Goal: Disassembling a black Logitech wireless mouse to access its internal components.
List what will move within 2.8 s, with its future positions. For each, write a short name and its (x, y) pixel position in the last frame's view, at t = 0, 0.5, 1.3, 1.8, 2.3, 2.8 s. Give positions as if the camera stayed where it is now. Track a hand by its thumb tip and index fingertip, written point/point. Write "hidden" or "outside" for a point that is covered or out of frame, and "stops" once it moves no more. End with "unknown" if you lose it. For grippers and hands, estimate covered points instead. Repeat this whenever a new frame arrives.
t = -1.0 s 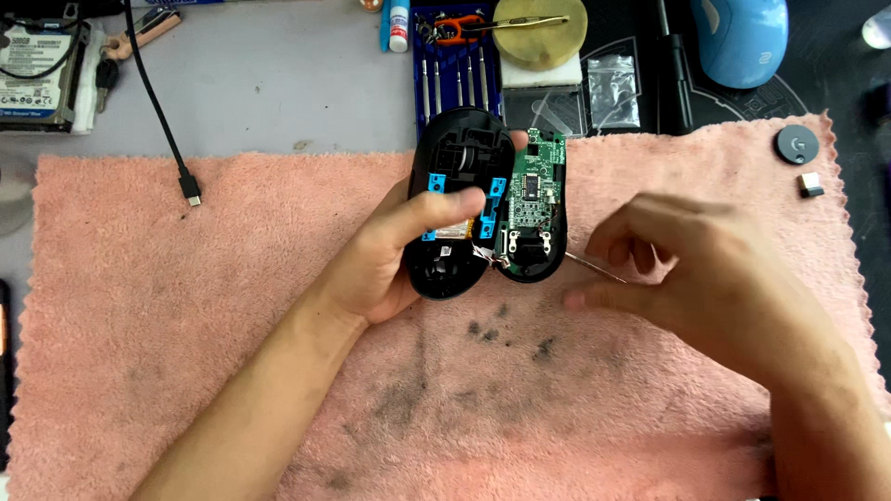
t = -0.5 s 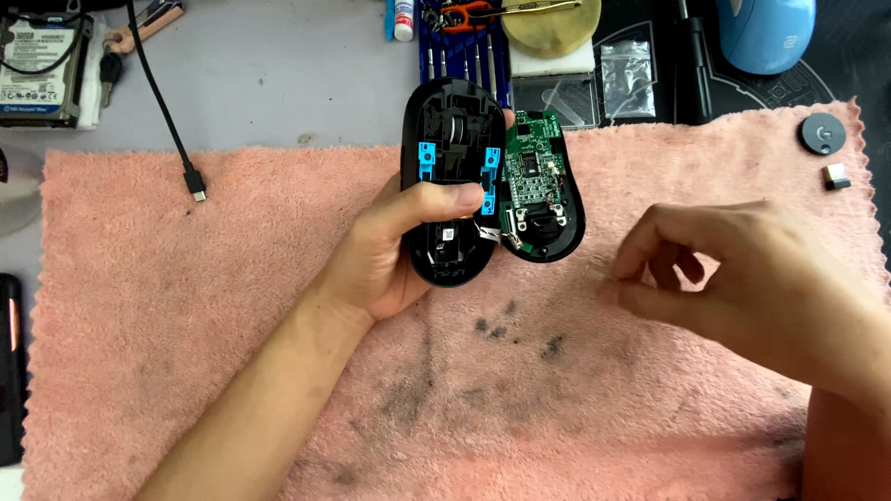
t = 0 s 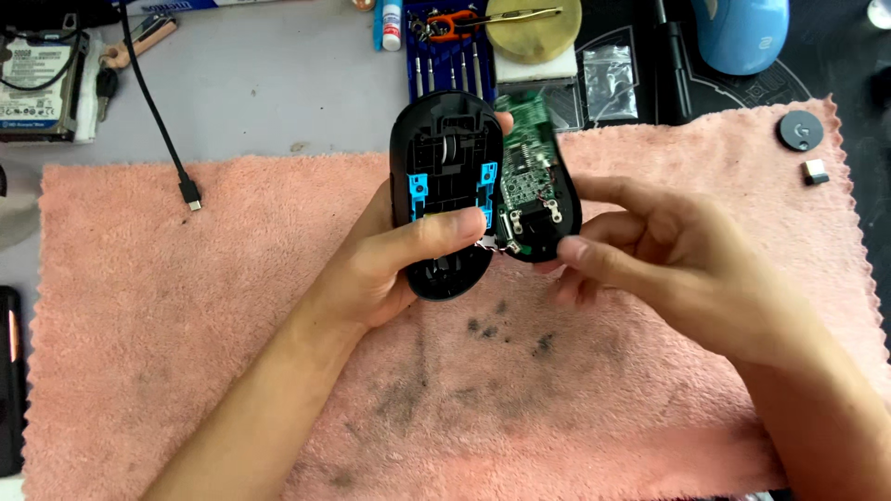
black mouse top shell with blue inserts: (445, 192) (485, 235) (534, 272) (533, 281) (529, 289) (536, 288)
mouse base with green circuit board: (533, 181) (566, 149) (542, 139) (541, 159) (522, 148) (531, 140)
left hand: (478, 218)/(506, 127) (494, 223)/(507, 163) (541, 237)/(542, 222) (550, 242)/(555, 231) (559, 241)/(558, 246) (555, 241)/(562, 235)
right hand: (569, 252)/(541, 185) (628, 194)/(598, 147) (625, 186)/(618, 168) (614, 204)/(613, 194) (574, 239)/(597, 189) (584, 222)/(597, 187)

